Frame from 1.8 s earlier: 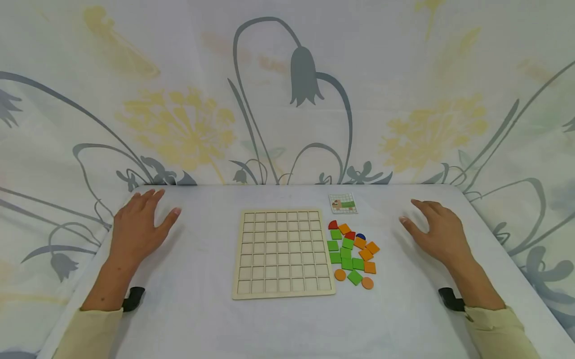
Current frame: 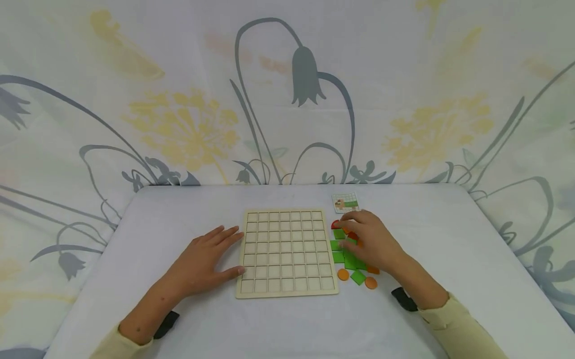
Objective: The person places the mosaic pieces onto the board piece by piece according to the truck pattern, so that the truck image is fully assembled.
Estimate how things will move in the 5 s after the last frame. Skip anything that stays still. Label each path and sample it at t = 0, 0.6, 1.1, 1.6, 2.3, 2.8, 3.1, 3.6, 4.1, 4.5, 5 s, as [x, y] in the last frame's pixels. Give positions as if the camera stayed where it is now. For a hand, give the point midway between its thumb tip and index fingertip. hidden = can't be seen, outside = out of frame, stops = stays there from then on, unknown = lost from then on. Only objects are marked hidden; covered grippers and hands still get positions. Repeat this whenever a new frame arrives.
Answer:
green square tile: [336, 245] [336, 245] [335, 245] [336, 246] [324, 251] [323, 255] stops
green square tile: [340, 234] [340, 234] [340, 234] [340, 234] [340, 234] [340, 234] [340, 234] [340, 234] [340, 235] [339, 236] [324, 240]
left hand: [247, 249] [249, 260] stops
right hand: [339, 236] [335, 246] [337, 247] [338, 246] [326, 250] [324, 254] [324, 253] [344, 230] [342, 235] [343, 234] [329, 238]

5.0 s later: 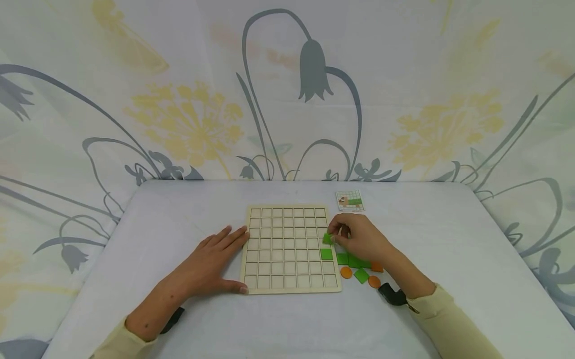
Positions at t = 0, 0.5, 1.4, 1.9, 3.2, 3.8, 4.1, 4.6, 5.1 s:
green square tile: [342, 259] [342, 259] [342, 258] [343, 260] [314, 250] [314, 254] stops
right hand: [333, 237] [330, 239] [345, 258] [346, 260] [317, 248] [320, 248] [338, 234] [356, 238] [354, 241]

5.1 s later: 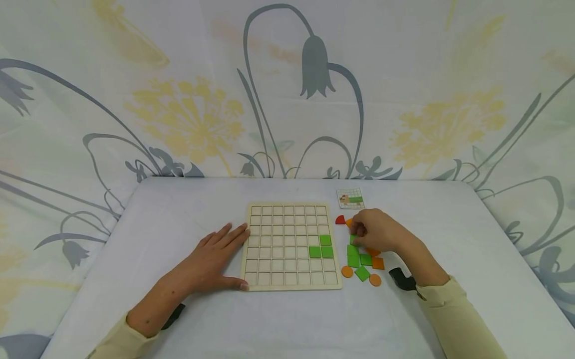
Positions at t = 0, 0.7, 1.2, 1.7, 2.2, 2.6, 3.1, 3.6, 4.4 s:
green square tile: [354, 239] [347, 237] [331, 234] [317, 233] [314, 239] stops
right hand: [354, 239] [347, 235] [333, 232] [320, 231] [317, 236] [317, 239] [326, 235] [352, 242] [350, 249]

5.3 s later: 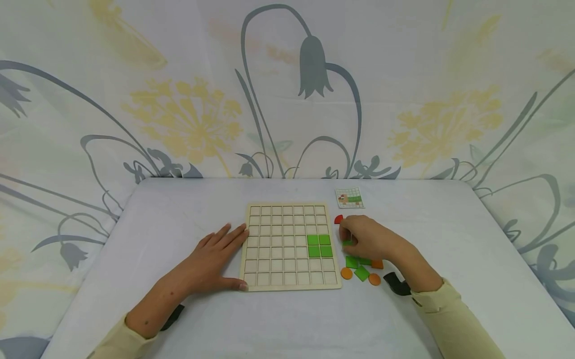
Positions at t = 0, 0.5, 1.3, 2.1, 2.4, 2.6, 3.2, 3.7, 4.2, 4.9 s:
green square tile: [349, 245] [344, 246] [314, 246] [302, 251] stops
green square tile: [352, 262] [352, 262] [352, 262] [352, 262] [352, 262] [352, 262] [352, 262] [352, 262] [349, 260] [336, 253]
right hand: [345, 244] [343, 245] [315, 242] [303, 248] [304, 249] [305, 247] [335, 244] [351, 261] [352, 259] [342, 248]

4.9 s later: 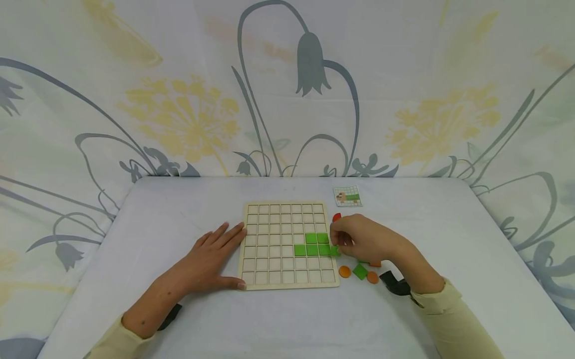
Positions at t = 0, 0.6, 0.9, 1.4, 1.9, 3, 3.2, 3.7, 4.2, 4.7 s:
green square tile: [334, 251] [310, 235] [303, 233] [300, 237] stops
green square tile: hidden hidden hidden hidden hidden hidden [363, 258] [363, 257] [362, 257] [334, 247]
right hand: [340, 246] [314, 233] [307, 232] [303, 235] [303, 235] [344, 240] [359, 248] [365, 257] [364, 256] [338, 247]

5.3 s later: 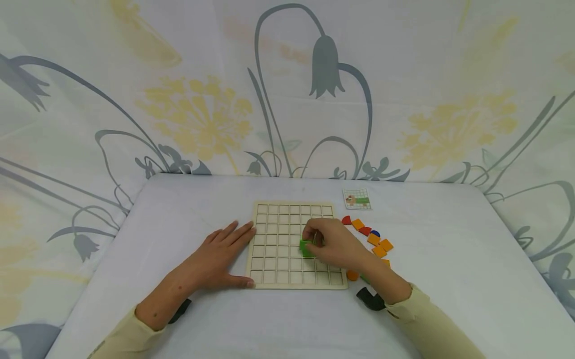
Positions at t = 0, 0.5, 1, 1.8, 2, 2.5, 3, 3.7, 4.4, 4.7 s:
green square tile: [368, 276] [368, 276] [368, 276] [368, 276] [368, 276] [368, 276] [367, 273] [368, 273] [354, 262] [332, 247]
right hand: [308, 244] [298, 242] [298, 245] [320, 250] [337, 250] [369, 268] [370, 274] [366, 274] [355, 263] [336, 249]

